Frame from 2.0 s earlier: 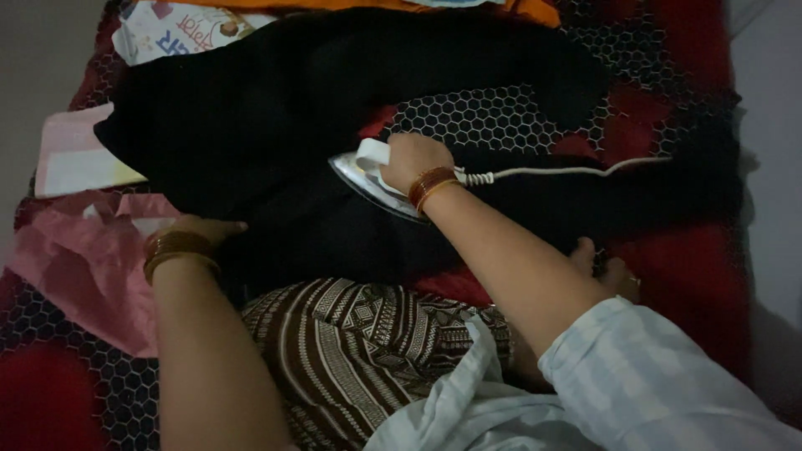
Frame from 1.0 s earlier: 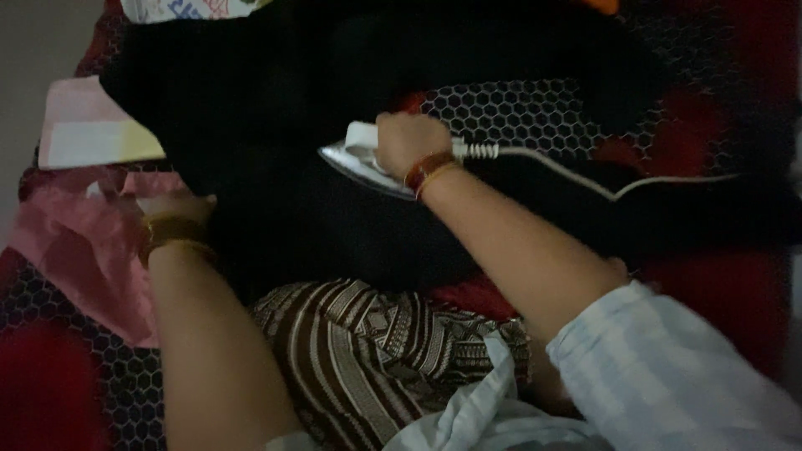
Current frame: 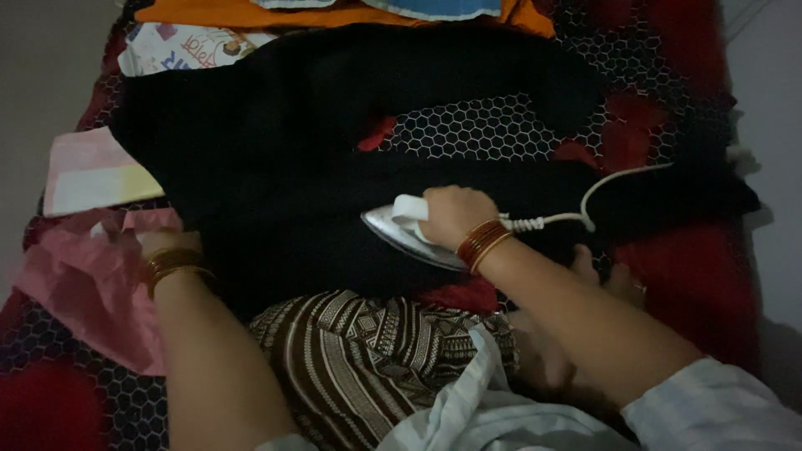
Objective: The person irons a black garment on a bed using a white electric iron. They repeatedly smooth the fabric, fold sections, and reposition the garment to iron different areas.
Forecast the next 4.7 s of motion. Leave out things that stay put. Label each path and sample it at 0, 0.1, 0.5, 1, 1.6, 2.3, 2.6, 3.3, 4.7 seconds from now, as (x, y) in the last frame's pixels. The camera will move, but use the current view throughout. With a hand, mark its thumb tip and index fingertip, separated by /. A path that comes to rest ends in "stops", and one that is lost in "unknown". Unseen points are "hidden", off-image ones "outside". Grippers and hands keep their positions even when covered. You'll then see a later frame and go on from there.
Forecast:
white electric iron: (422, 231) (421, 209) (383, 165) (391, 178) (526, 210) (716, 97) (709, 74) (663, 78) (649, 72)
black pants: (288, 163) (279, 167) (304, 157) (304, 157) (304, 157) (304, 157) (304, 157) (312, 138) (389, 135)
left hand: (188, 226)/(161, 219) (175, 221)/(136, 219) (301, 150)/(313, 128) (314, 158)/(307, 131) (456, 205)/(457, 166) (467, 215)/(462, 174) (466, 221)/(461, 179) (386, 181)/(373, 153) (385, 190)/(362, 168)
right hand: (422, 220)/(429, 212) (428, 200)/(436, 193) (385, 162)/(396, 156) (394, 178)/(399, 171) (517, 204)/(532, 201) (707, 97)/(731, 97) (682, 78)/(687, 79) (536, 186)/(548, 169) (616, 95)/(613, 87)

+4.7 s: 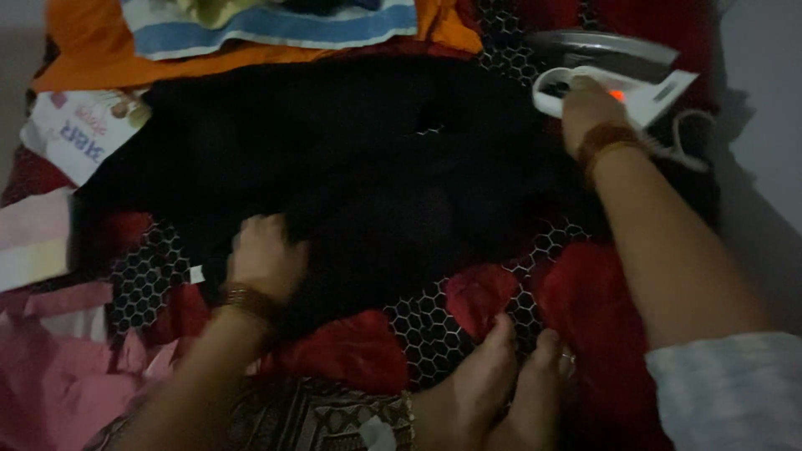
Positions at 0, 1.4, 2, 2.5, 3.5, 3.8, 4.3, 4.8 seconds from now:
white electric iron: (609, 80) (264, 299) (266, 243) (289, 313) (377, 281) (377, 308) (379, 169) (410, 295)
black pants: (351, 169) (300, 176) (292, 165) (324, 171) (319, 177) (324, 166) (307, 171) (280, 200)
left hand: (306, 251)/(283, 229) (210, 322)/(199, 326) (229, 296)/(211, 300) (239, 294)/(221, 297) (224, 274)/(216, 275) (226, 279)/(211, 276) (226, 293)/(214, 291) (167, 330)/(155, 324)
right hand: (573, 112)/(571, 101) (275, 298)/(292, 278) (266, 233)/(283, 223) (297, 303)/(316, 291) (382, 277)/(404, 257) (380, 301)/(404, 284) (391, 160)/(407, 148) (420, 283)/(436, 268)

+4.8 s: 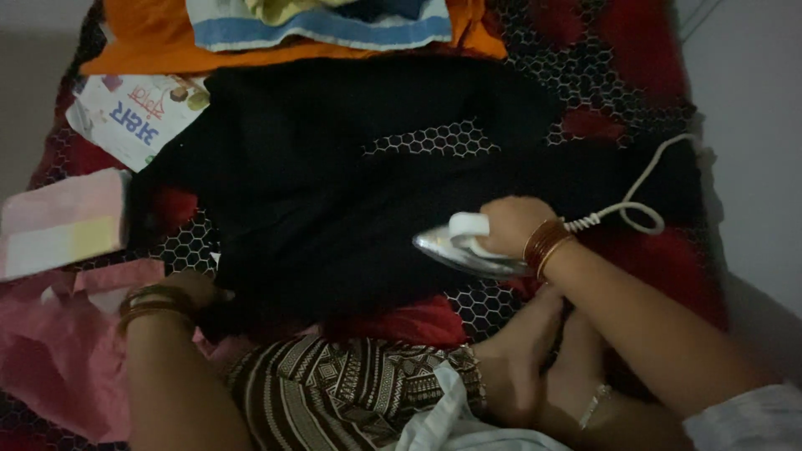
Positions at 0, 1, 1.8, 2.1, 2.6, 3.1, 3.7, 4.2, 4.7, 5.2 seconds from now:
white electric iron: (474, 246) (435, 192) (449, 253) (464, 212) (568, 194) (645, 54) (606, 74) stops
black pants: (326, 182) (364, 168) (364, 168) (364, 168) (364, 168) (364, 168) (364, 168) (372, 175) (414, 213) (382, 203)
left hand: (229, 293)/(209, 291) (367, 165)/(359, 152) (363, 157)/(358, 132) (393, 155)/(388, 127) (465, 227)/(455, 188) (456, 233)/(446, 194) (455, 233)/(446, 194) (453, 278)/(454, 259) (519, 311)/(513, 295) (259, 215)/(226, 169)
right hand: (480, 237)/(489, 228) (443, 202)/(454, 193) (450, 267)/(454, 251) (466, 217)/(476, 211) (574, 184)/(583, 180) (621, 75)/(637, 57) (578, 150)/(583, 145) (600, 202)/(592, 187) (646, 223)/(632, 210) (478, 155)/(497, 117)

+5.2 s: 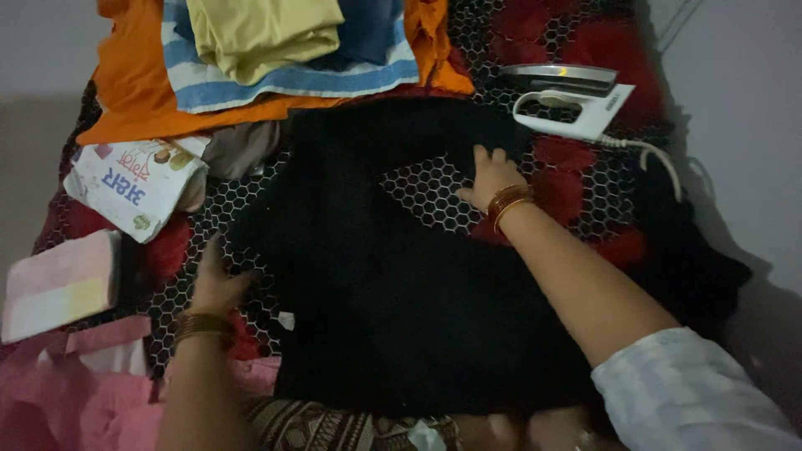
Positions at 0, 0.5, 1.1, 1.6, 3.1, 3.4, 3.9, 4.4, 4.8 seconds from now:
black pants: (370, 251) (380, 247) (397, 243) (397, 244) (446, 254) (449, 255) (432, 267) (417, 276) (441, 275)
left hand: (254, 271)/(220, 230) (241, 210)/(222, 203) (261, 219)/(238, 234) (278, 244)/(257, 222) (379, 299)/(393, 293) (321, 230)/(319, 227) (256, 223)/(245, 228) (233, 173)/(224, 181) (266, 151)/(255, 158)
right hand: (464, 193)/(481, 152) (609, 129)/(617, 124) (564, 177)/(575, 160) (504, 170)/(499, 162) (528, 241)/(519, 234) (510, 213)/(507, 211) (426, 163)/(432, 158) (394, 189)/(388, 162) (416, 176)/(409, 149)

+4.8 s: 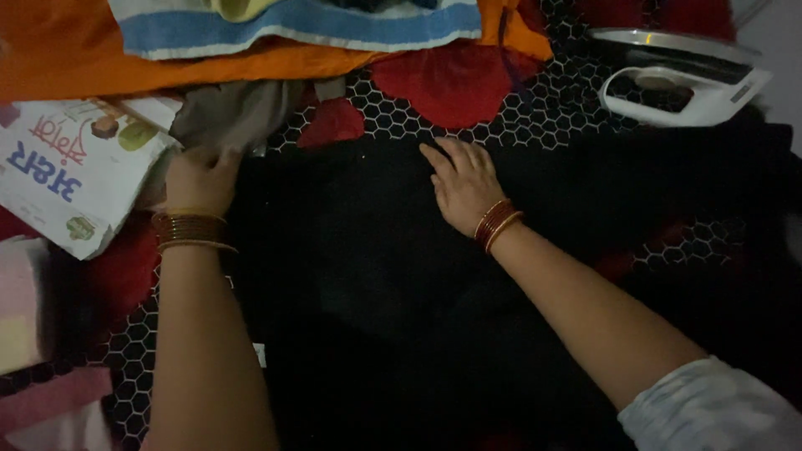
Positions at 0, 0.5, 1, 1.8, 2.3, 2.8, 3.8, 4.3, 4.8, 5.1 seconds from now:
white electric iron: (682, 78) (682, 78) (682, 78) (632, 49) (394, 264) (344, 263) (329, 279) (354, 159) (458, 245) (472, 236)
black pants: (445, 282) (449, 280) (459, 277) (457, 273) (459, 286) (462, 292) (466, 297) (463, 278) (483, 289) (483, 289)
left hand: (233, 150)/(216, 159) (206, 146)/(205, 156) (235, 180)/(220, 202) (252, 262)/(238, 266) (247, 295)/(247, 305) (259, 293)/(248, 321) (267, 303)/(247, 338) (263, 300)/(252, 326) (303, 239)/(267, 198) (374, 262)/(341, 209)
right hand: (433, 178)/(423, 146) (438, 177)/(430, 142) (470, 142)/(466, 126) (596, 92)/(599, 59) (380, 229)/(395, 206) (346, 257)/(358, 242) (343, 269)/(355, 250) (347, 157)/(369, 143) (472, 241)/(463, 227) (481, 252)/(476, 234)

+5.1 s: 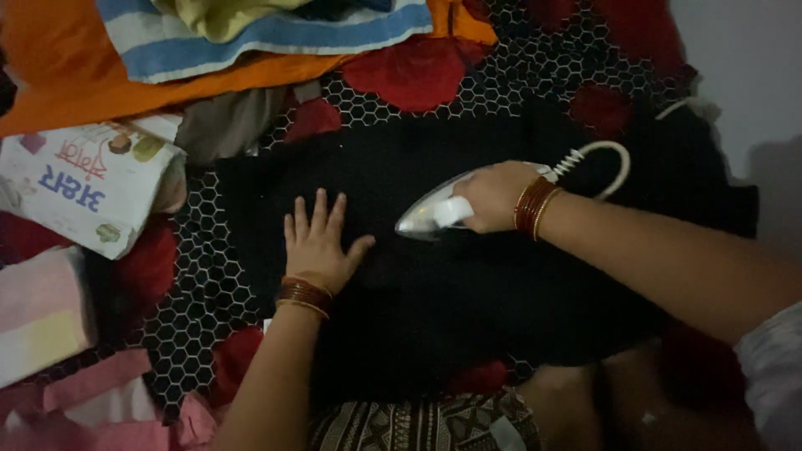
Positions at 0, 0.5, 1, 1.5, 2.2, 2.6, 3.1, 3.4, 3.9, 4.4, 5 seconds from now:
white electric iron: (457, 204) (469, 107) (541, 3) (577, 42) (529, 60) stops
black pants: (482, 257) (482, 257) (482, 257) (482, 257) (435, 233) (469, 252) (480, 285) (490, 273) (503, 267) (418, 269) (357, 312)
left hand: (372, 239)/(340, 193) (382, 256)/(341, 203) (378, 271)/(340, 213) (367, 262)/(335, 211) (216, 206)/(205, 187) (134, 278)/(157, 272) (331, 347)/(316, 326) (405, 387)/(410, 312) (390, 328)/(384, 283) (52, 316)/(36, 335) outside/(59, 411)
right hand: (469, 222)/(464, 207) (463, 100)/(477, 90) (509, 44)/(515, 21) (527, 85)/(538, 60) (459, 124)/(461, 106) (545, 192)/(551, 189) (560, 283)/(535, 261) (585, 222)/(565, 187) (596, 178)/(584, 160) (532, 242)/(545, 206) (533, 201)/(520, 179)

